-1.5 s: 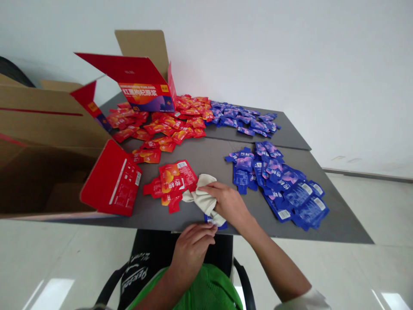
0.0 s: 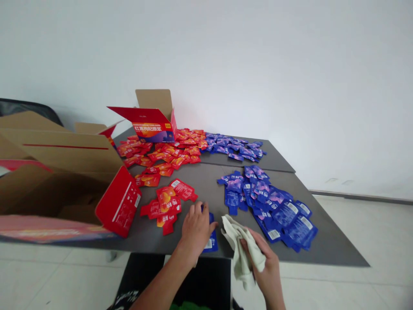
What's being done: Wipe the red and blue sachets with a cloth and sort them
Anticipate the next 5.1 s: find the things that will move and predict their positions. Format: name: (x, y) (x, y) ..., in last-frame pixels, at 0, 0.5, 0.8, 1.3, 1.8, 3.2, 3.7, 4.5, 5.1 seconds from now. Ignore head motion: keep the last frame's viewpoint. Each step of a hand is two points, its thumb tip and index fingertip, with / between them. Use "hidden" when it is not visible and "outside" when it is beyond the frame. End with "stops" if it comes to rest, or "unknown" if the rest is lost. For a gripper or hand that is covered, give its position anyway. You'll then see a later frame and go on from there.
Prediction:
white cloth: (242, 249) (240, 250) (245, 254) (250, 241) (214, 220) (205, 235) (209, 233) (208, 231) (203, 239)
blue sachet: (210, 234) (201, 233) (206, 215) (214, 226) (209, 232) (218, 214) (220, 213) (221, 211) (218, 215)
left hand: (213, 220)/(208, 205) (212, 221)/(211, 200) (216, 214)/(217, 216) (204, 266)/(212, 253) (200, 256)/(211, 253) (200, 254)/(210, 253) (200, 254)/(209, 254) stops
right hand: (243, 243)/(243, 231) (244, 245)/(240, 233) (246, 247)/(243, 236) (251, 235)/(251, 223) (224, 224)/(211, 211) (215, 237)/(202, 225) (217, 235)/(205, 223) (217, 232)/(206, 219) (215, 241)/(202, 228)

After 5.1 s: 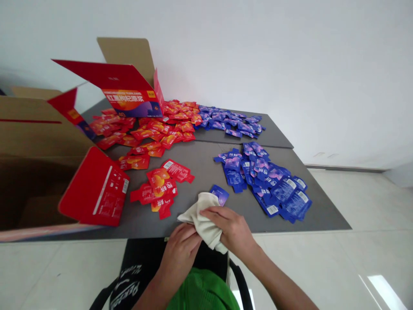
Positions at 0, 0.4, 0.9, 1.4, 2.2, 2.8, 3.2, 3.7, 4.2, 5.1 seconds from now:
white cloth: (204, 220) (214, 206) (217, 204) (222, 196) (249, 216) (255, 230) (255, 231) (225, 212) (212, 188) (203, 209)
blue sachet: (218, 196) (204, 216) (206, 214) (210, 208) (215, 204) (216, 201) (209, 200) (204, 207) (206, 204) (209, 185)
left hand: (201, 234)/(210, 236) (201, 234)/(210, 235) (201, 234)/(211, 234) (202, 234)/(210, 234) (207, 217)/(205, 203) (210, 209)/(209, 197) (201, 214)/(215, 207) (211, 245)/(216, 232) (206, 237)/(215, 231) (206, 234)/(214, 232)
right hand: (216, 221)/(202, 211) (222, 209)/(210, 196) (223, 204)/(214, 192) (227, 197)/(219, 185) (252, 215)/(253, 202) (255, 228)/(256, 215) (255, 228)/(256, 215) (231, 214)/(226, 201) (218, 189)/(207, 178) (211, 211)/(198, 202)

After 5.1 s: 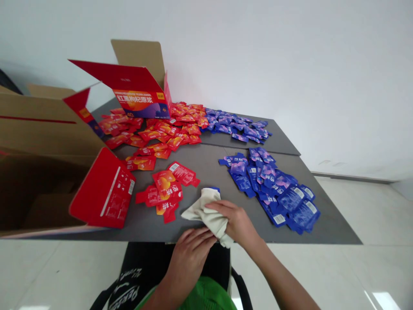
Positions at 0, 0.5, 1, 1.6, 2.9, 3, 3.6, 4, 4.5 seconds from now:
white cloth: (209, 214) (213, 218) (210, 222) (213, 210) (211, 199) (214, 192) (208, 199) (213, 234) (225, 199)
blue sachet: (216, 190) (211, 191) (211, 194) (205, 212) (208, 215) (209, 211) (207, 216) (210, 199) (211, 208)
left hand: (211, 242)/(219, 240) (212, 242)/(220, 239) (212, 241)/(218, 242) (214, 240)/(220, 240) (215, 240)/(219, 242) (214, 240)/(218, 240) (215, 241)/(218, 242) (212, 240)/(213, 248) (217, 239)/(219, 237)
right hand: (216, 217)/(204, 207) (223, 220)/(208, 210) (221, 225)/(205, 214) (223, 214)/(208, 202) (218, 199)/(206, 187) (221, 192)/(210, 180) (217, 199)/(204, 187) (225, 234)/(208, 221) (232, 196)/(224, 181)

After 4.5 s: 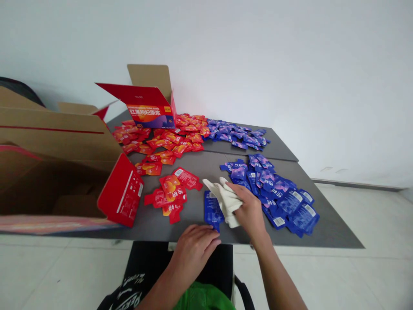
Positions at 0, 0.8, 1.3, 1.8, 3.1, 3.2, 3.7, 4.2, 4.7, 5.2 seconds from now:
white cloth: (226, 200) (254, 239) (256, 241) (266, 226) (218, 220) (212, 223) (208, 225) (218, 219) (235, 211) (239, 211)
blue sachet: (213, 209) (214, 212) (230, 203) (224, 214) (234, 205) (232, 208) (231, 209) (236, 205) (218, 218) (220, 217)
left hand: (219, 238)/(221, 236) (219, 206)/(217, 186) (228, 205)/(237, 207) (214, 243)/(223, 230) (214, 239)/(217, 235) (214, 240)/(216, 237) (214, 238)/(214, 239) (215, 239)/(215, 235) (215, 239)/(218, 232) (215, 240)/(217, 232)
right hand: (232, 197)/(225, 183) (255, 236)/(255, 221) (257, 235)/(256, 222) (267, 220)/(269, 208) (227, 223)/(219, 206) (222, 227)/(211, 211) (221, 228)/(209, 212) (227, 223)/(219, 205) (242, 214)/(234, 199) (250, 217)/(239, 199)

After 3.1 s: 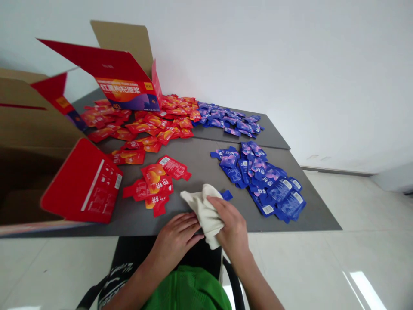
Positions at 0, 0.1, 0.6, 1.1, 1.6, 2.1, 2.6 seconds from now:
white cloth: (206, 213) (200, 216) (195, 218) (206, 211) (224, 202) (229, 201) (213, 209)
blue sachet: (224, 195) (221, 199) (220, 200) (225, 196) (206, 210) (209, 209) (202, 213)
right hand: (216, 214)/(207, 198) (210, 218)/(198, 203) (210, 220)/(197, 204) (216, 215)/(207, 198) (232, 205)/(224, 190) (240, 207)/(229, 189) (223, 213)/(213, 198)

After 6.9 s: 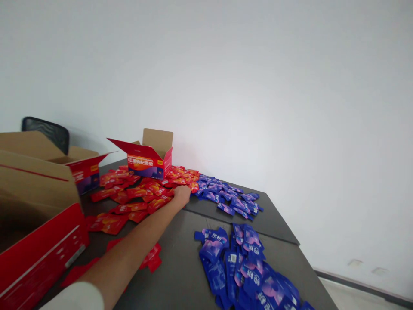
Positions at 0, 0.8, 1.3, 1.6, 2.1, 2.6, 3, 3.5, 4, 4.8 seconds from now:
red sachet: hidden (180, 278) outside outside outside outside (165, 305) (163, 308) (163, 307) outside

